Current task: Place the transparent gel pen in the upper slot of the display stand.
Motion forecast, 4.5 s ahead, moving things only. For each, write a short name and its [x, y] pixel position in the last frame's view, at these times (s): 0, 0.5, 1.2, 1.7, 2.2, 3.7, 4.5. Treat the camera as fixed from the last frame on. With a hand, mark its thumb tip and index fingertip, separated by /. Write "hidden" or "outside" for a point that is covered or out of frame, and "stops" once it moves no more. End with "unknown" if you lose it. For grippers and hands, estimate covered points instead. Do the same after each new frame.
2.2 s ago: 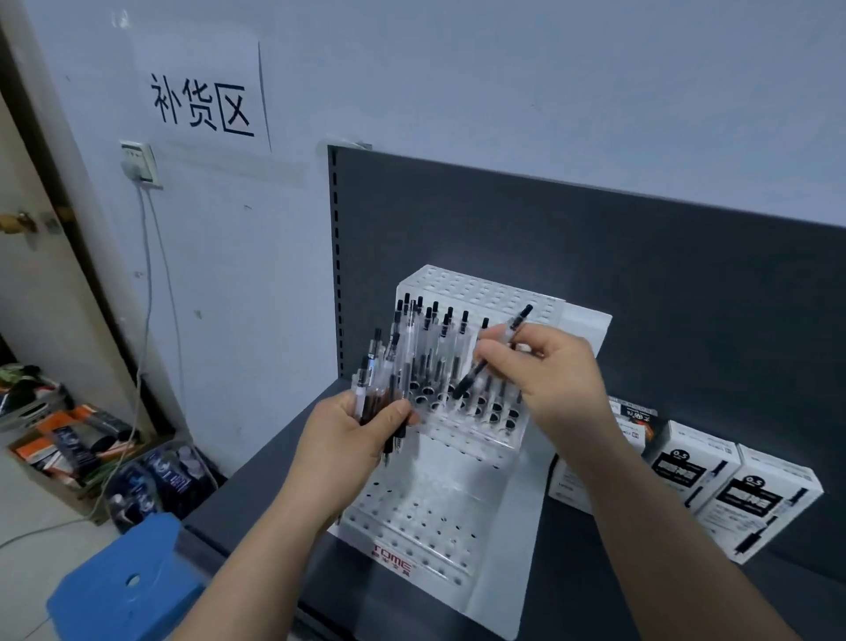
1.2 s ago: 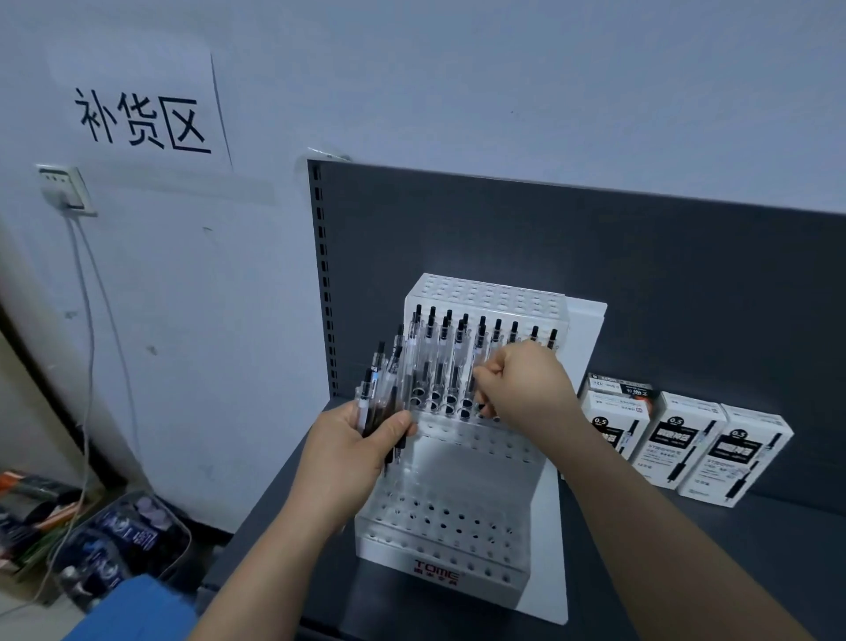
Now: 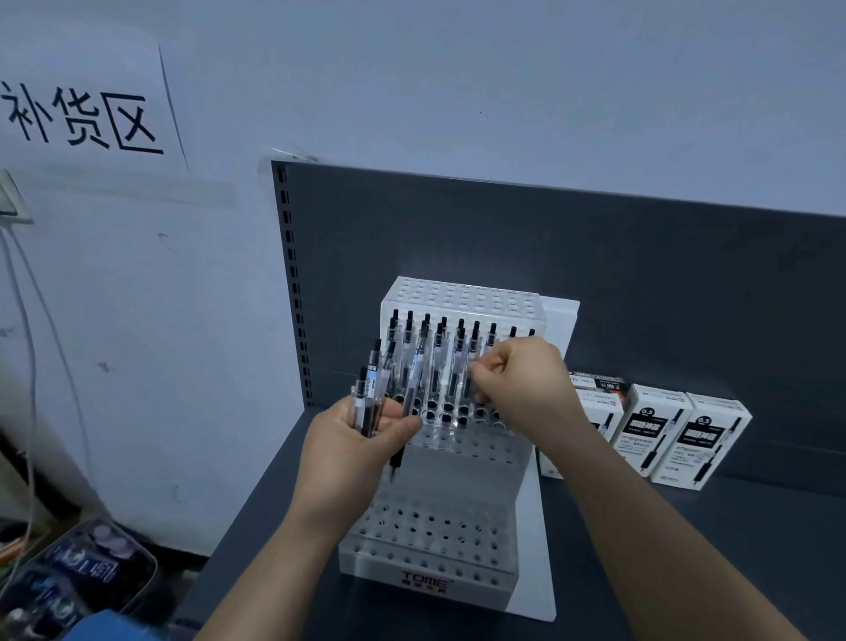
bunch of transparent gel pens: [385, 400] [427, 408] [402, 402] [437, 410] [422, 404] [440, 422] [414, 398]
transparent gel pen: hidden [467, 392] [486, 376] hidden hidden hidden hidden
transparent gel pen: hidden hidden hidden [463, 397] [501, 377] hidden hidden
transparent gel pen: hidden hidden hidden hidden hidden [494, 391] [545, 354]
left hand: [417, 416]/[400, 414] [459, 429]/[449, 427] [412, 399]/[431, 418] [456, 416]/[471, 436] [444, 408]/[458, 411] [469, 416]/[465, 436] [418, 405]/[429, 422]
right hand: [478, 361]/[493, 388] [467, 383]/[471, 401] [494, 360]/[500, 389] [465, 391]/[470, 402] [526, 363]/[523, 371] [500, 371]/[517, 410] [562, 326]/[560, 339]

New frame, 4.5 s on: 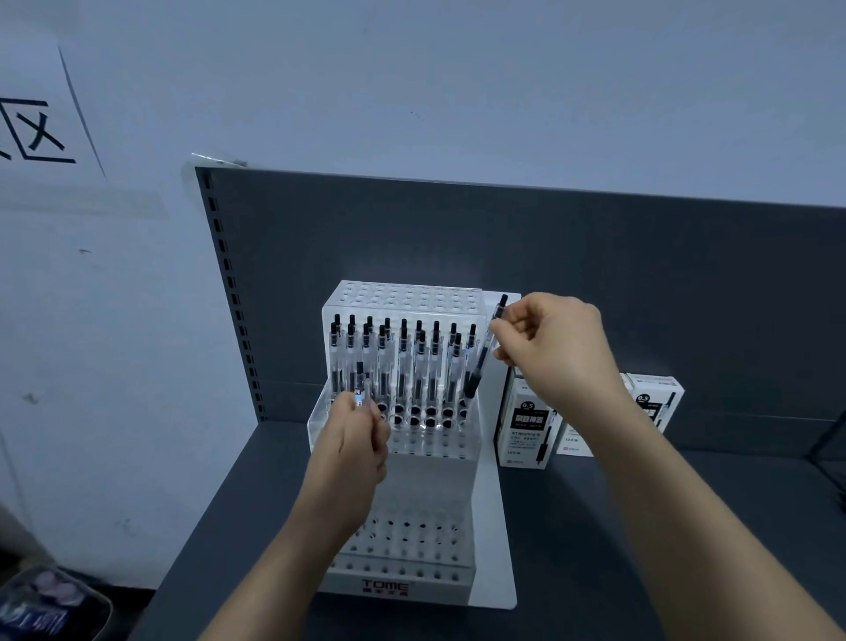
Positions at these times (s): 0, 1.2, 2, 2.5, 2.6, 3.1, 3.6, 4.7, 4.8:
bunch of transparent gel pens: [360, 403] [394, 404] hidden hidden hidden hidden hidden hidden hidden
left hand: [365, 410]/[375, 426] [384, 416]/[408, 435] [270, 440]/[268, 429] [291, 435]/[291, 431] [303, 441]/[302, 429] [557, 460]/[543, 441] outside outside outside
right hand: [500, 319]/[500, 332] [412, 387]/[418, 399] [343, 347]/[351, 368] [345, 367]/[363, 386] [360, 377]/[374, 394] [634, 485]/[634, 455] outside outside outside

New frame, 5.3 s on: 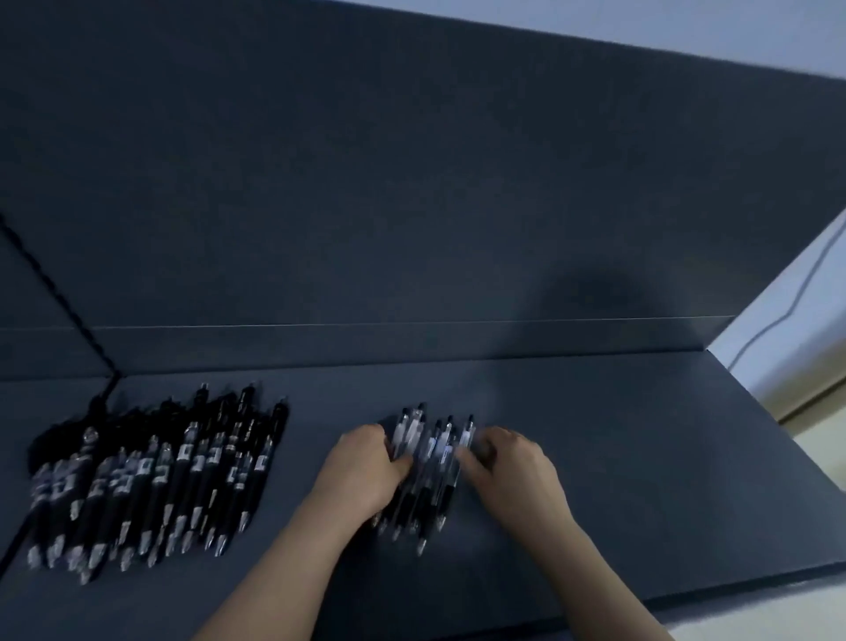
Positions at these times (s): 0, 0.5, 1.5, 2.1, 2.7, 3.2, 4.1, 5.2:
bunch of transparent gel pens: [403, 469] [374, 463] [388, 453] [379, 445] [399, 459] [116, 509] hidden hidden
small bunch of transparent gel pens: [451, 476] [443, 492] [472, 465] [491, 462] [494, 454] [278, 453] outside outside
left hand: [410, 451]/[390, 463] [376, 443]/[365, 466] [408, 462]/[389, 470] [388, 457]/[376, 460] [410, 478]/[391, 480] [137, 474]/[153, 514] unknown
right hand: [458, 442]/[485, 462] [440, 458]/[480, 459] [436, 445]/[477, 451] [475, 441]/[501, 447] [477, 416]/[505, 432] [239, 404]/[260, 437] unknown

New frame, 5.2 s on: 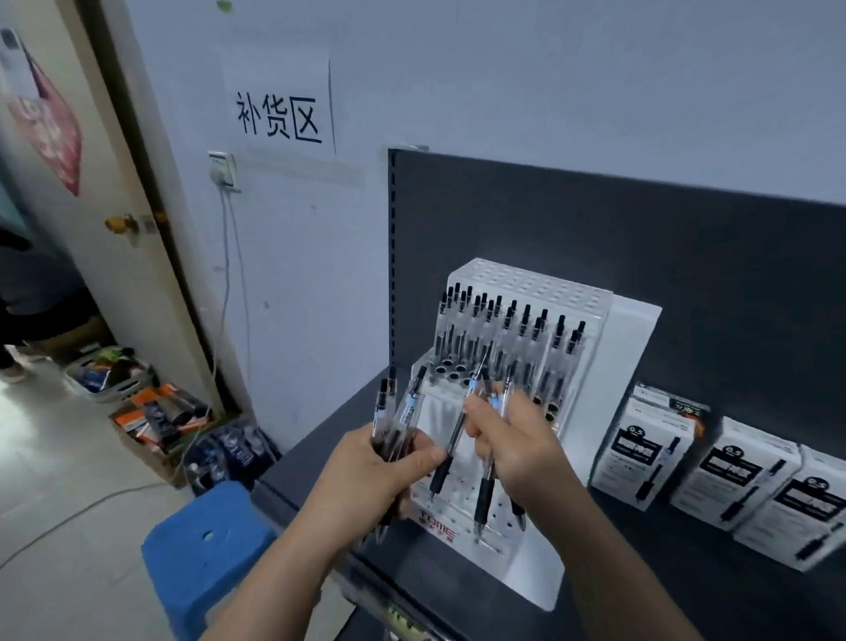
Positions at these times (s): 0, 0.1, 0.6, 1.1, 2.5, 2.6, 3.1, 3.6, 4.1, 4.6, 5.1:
bunch of transparent gel pens: [393, 443] [393, 437] [421, 422] [395, 381] [370, 354] [373, 361] [366, 354] [365, 358] [370, 360] [393, 370] [381, 364]
small bunch of transparent gel pens: [484, 443] [471, 442] [485, 397] hidden hidden hidden hidden hidden hidden hidden hidden
transparent gel pen: hidden hidden hidden [512, 359] [442, 335] hidden hidden hidden hidden hidden hidden
transparent gel pen: hidden hidden hidden hidden [406, 346] [417, 341] [484, 325] [462, 337] [460, 343] hidden hidden
transparent gel pen: hidden hidden hidden hidden hidden hidden hidden hidden [405, 345] [451, 349] [479, 346]
left hand: [446, 445]/[428, 452] [443, 443]/[427, 448] [458, 416]/[453, 431] [422, 400]/[421, 406] [389, 375]/[387, 376] [394, 381]/[392, 383] [389, 368]/[391, 373] [386, 370]/[389, 371] [397, 382]/[391, 371] [421, 387]/[418, 391] [401, 361]/[404, 391]
right hand: [468, 396]/[469, 427] [459, 396]/[461, 426] [469, 352]/[452, 367] [508, 309]/[505, 354] [450, 328]/[458, 355] [435, 319]/[437, 345] [494, 308]/[491, 300] [476, 321]/[475, 322] [477, 338]/[472, 350] [459, 336]/[463, 341] [487, 328]/[498, 352]

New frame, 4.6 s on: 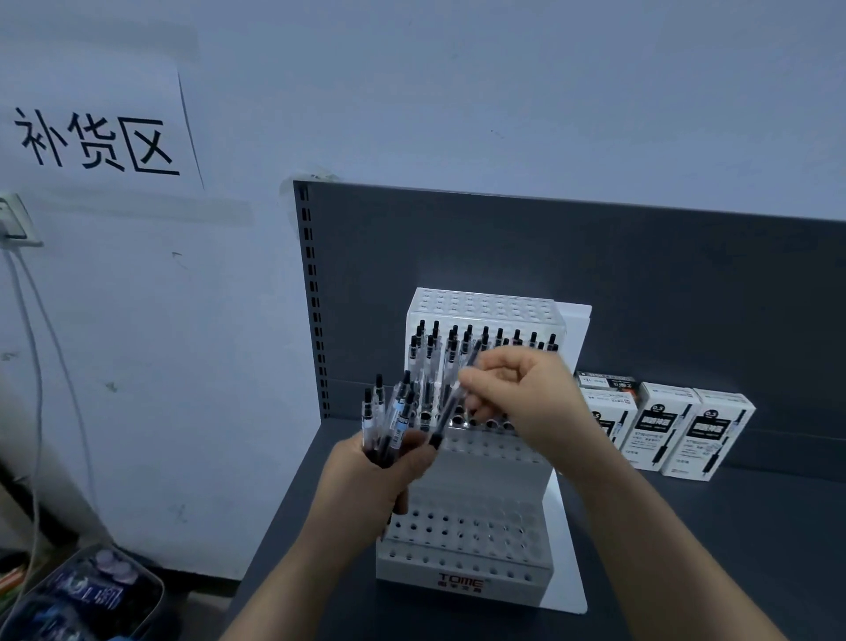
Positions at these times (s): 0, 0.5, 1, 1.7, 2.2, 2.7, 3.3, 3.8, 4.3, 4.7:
bunch of transparent gel pens: [389, 436] [372, 434] [395, 440] [367, 435] [380, 431] [413, 436] [391, 431] [400, 430] [440, 433] [415, 417]
transparent gel pen: [455, 395] [467, 381] hidden hidden hidden hidden hidden hidden hidden hidden
transparent gel pen: hidden hidden [430, 416] [493, 352] [482, 372] hidden hidden hidden hidden hidden
transparent gel pen: hidden hidden hidden hidden hidden [449, 419] [541, 361] [496, 386] hidden hidden
transparent gel pen: hidden hidden hidden hidden hidden hidden hidden hidden [482, 411] [558, 359]
left hand: [428, 446]/[425, 450] [397, 423]/[406, 455] [424, 434]/[428, 447] [385, 434]/[410, 448] [397, 434]/[415, 430] [432, 436]/[454, 444] [413, 430]/[418, 448] [418, 426]/[441, 433] [464, 438]/[478, 442] [435, 422]/[432, 444]
right hand: [460, 379]/[464, 383] [471, 361]/[487, 383] [433, 402]/[440, 418] [503, 335]/[507, 350] [488, 350]/[501, 374] [465, 390]/[484, 420] [548, 339]/[551, 363] [499, 368]/[521, 399] [480, 395]/[486, 411] [579, 341]/[577, 350]

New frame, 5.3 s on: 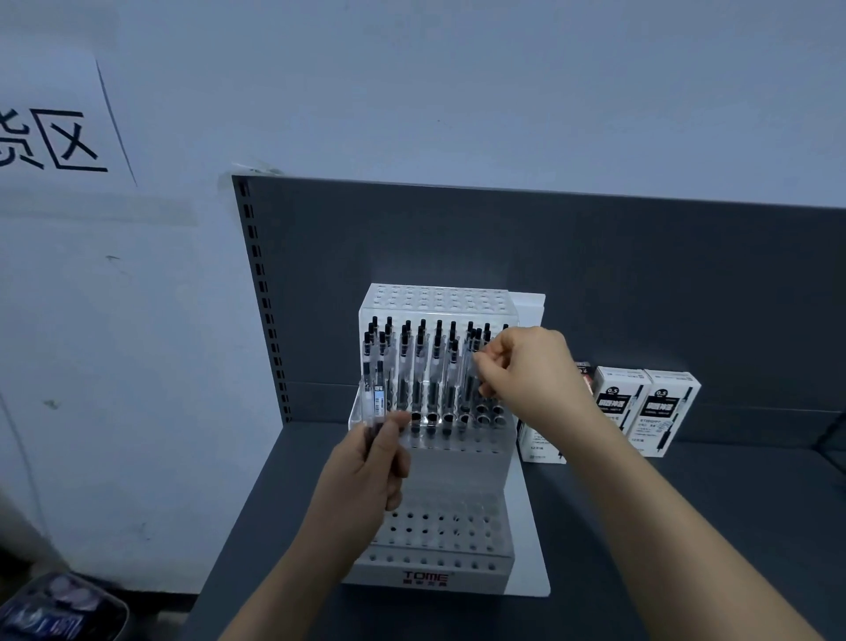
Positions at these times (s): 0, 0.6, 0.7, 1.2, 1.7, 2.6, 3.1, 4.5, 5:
bunch of transparent gel pens: [375, 420] [380, 418] [376, 419] [369, 419] [383, 419] [415, 413] [393, 407] hidden hidden
transparent gel pen: hidden hidden hidden hidden hidden [523, 375] [490, 380] hidden hidden
left hand: [392, 423]/[413, 418] [397, 426]/[418, 429] [392, 426]/[415, 427] [385, 425]/[405, 424] [392, 425]/[408, 425] [422, 425]/[445, 423] [396, 429]/[418, 431] [429, 427]/[427, 424] [443, 443]/[438, 434]
right hand: [481, 350]/[486, 374] [478, 360]/[491, 374] [470, 351]/[477, 346] [458, 338]/[460, 350] [476, 342]/[482, 358] [538, 342]/[553, 351] [498, 365]/[503, 373] [508, 356]/[518, 380] [506, 370]/[516, 390]

